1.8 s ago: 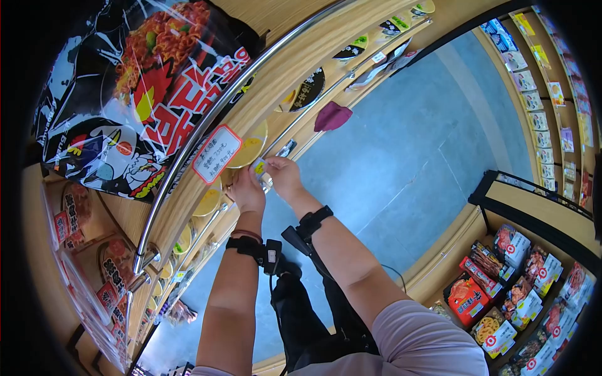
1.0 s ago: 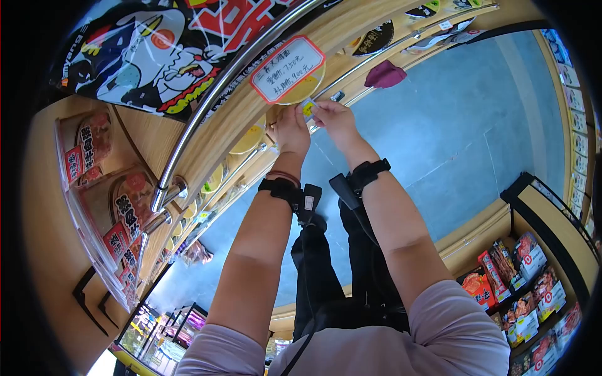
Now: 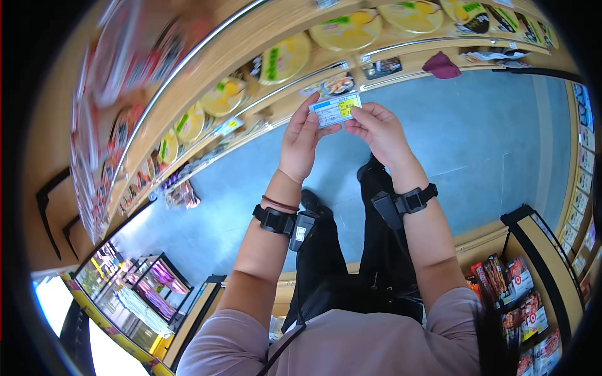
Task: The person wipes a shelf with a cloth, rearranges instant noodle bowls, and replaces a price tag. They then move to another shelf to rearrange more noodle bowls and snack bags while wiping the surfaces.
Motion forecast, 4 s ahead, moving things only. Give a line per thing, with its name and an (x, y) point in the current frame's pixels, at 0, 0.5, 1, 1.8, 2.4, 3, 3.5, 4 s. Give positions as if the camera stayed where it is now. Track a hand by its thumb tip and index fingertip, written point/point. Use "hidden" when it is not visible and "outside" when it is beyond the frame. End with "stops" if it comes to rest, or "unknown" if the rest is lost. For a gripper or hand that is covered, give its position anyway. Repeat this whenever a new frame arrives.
blue, white and yellow price tag: (336, 110) (219, 213) (208, 212) hidden hidden hidden (228, 149) (235, 172)
blue, white and yellow price tag: (229, 126) (229, 126) (229, 126) (229, 126) (228, 126) (227, 124) (222, 124) (231, 146)
left hand: (313, 112)/(319, 95) (206, 217)/(209, 204) (199, 208)/(205, 205) (220, 135)/(217, 125) (216, 130)/(216, 127) (218, 131)/(217, 128) (221, 138)/(214, 128) (229, 158)/(227, 150)
right hand: (357, 108)/(352, 109) (229, 214)/(231, 211) (212, 209)/(216, 206) (236, 119)/(240, 118) (235, 119)/(239, 117) (233, 116)/(239, 115) (229, 115)/(235, 114) (239, 140)/(244, 135)

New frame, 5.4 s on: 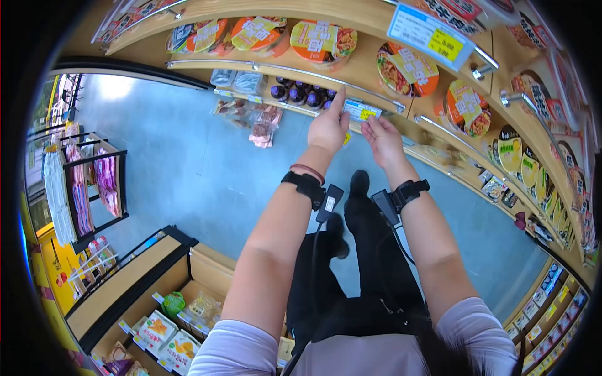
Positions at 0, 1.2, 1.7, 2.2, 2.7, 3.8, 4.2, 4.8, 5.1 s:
blue, white and yellow price tag: (346, 138) (336, 120) (276, 148) (230, 137) (214, 113) (177, 61) stops
blue, white and yellow price tag: (362, 112) (354, 92) stops
left hand: (347, 114)/(343, 90) (336, 100)/(334, 82) (256, 133)/(273, 132) (217, 141)/(222, 129) (206, 117)/(209, 106) (175, 63)/(175, 63) (177, 67)/(177, 59) stops
right hand: (371, 117)/(368, 116) (366, 99)/(364, 100) (289, 147)/(291, 145) (241, 137)/(247, 130) (222, 102)/(227, 103) (182, 59)/(184, 61) (183, 62)/(185, 66) (186, 65)/(189, 67) (193, 77)/(195, 81)

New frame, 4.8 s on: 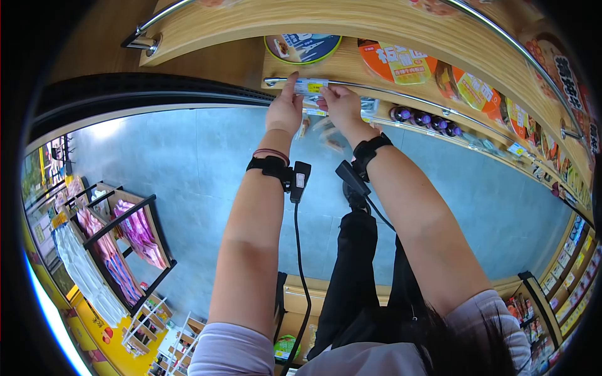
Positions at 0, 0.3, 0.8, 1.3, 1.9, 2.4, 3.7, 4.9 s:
left hand: (300, 97)/(294, 74) (305, 98)/(293, 73) (310, 104)/(290, 69) (353, 169)/(348, 172) (417, 275)/(408, 276) (413, 289)/(410, 269) (526, 231)/(523, 225) (567, 212)/(564, 211)
right hand: (322, 88)/(321, 91) (345, 112)/(342, 116) (417, 195)/(414, 194) (453, 206)/(449, 203) (456, 268)/(449, 270) (447, 267)/(438, 268) (532, 268)/(530, 266) (570, 228)/(569, 225)

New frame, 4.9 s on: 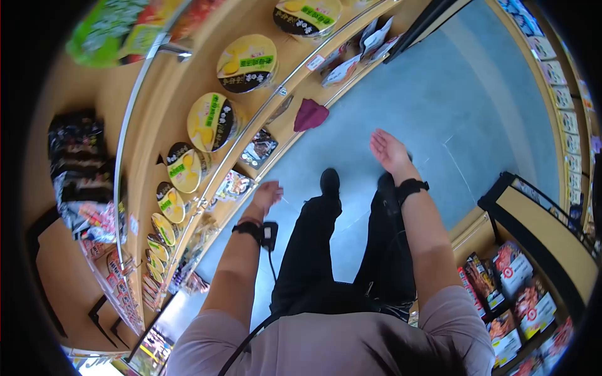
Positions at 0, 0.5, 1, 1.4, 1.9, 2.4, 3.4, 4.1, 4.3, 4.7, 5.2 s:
maroon cleaning cloth: (310, 115) (311, 113) (311, 115) (312, 105) (321, 109) (325, 112) (330, 110) (335, 116) (339, 116) (335, 116) (332, 116)
white beef snack bag with red logo: (279, 108) (279, 108) (279, 108) (279, 108) (279, 108) (279, 108) (266, 104) (267, 96) stops
left hand: (276, 181)/(279, 182) (300, 121)/(295, 122) (309, 116)/(302, 120) (304, 108)/(303, 105) (303, 103)/(318, 98) (318, 107)/(321, 102) (250, 115)/(243, 114) (246, 104)/(242, 102) (246, 102)/(240, 102) (246, 102)/(242, 102) (247, 108)/(241, 105)
right hand: (381, 132)/(375, 130) (338, 114)/(337, 110) (321, 113)/(318, 104) (319, 103)/(315, 103) (321, 103)/(314, 103) (323, 115)/(317, 112) (318, 110)/(317, 108) (325, 118)/(321, 113) (328, 118)/(325, 113) (323, 117)/(321, 113) (321, 119)/(317, 114)

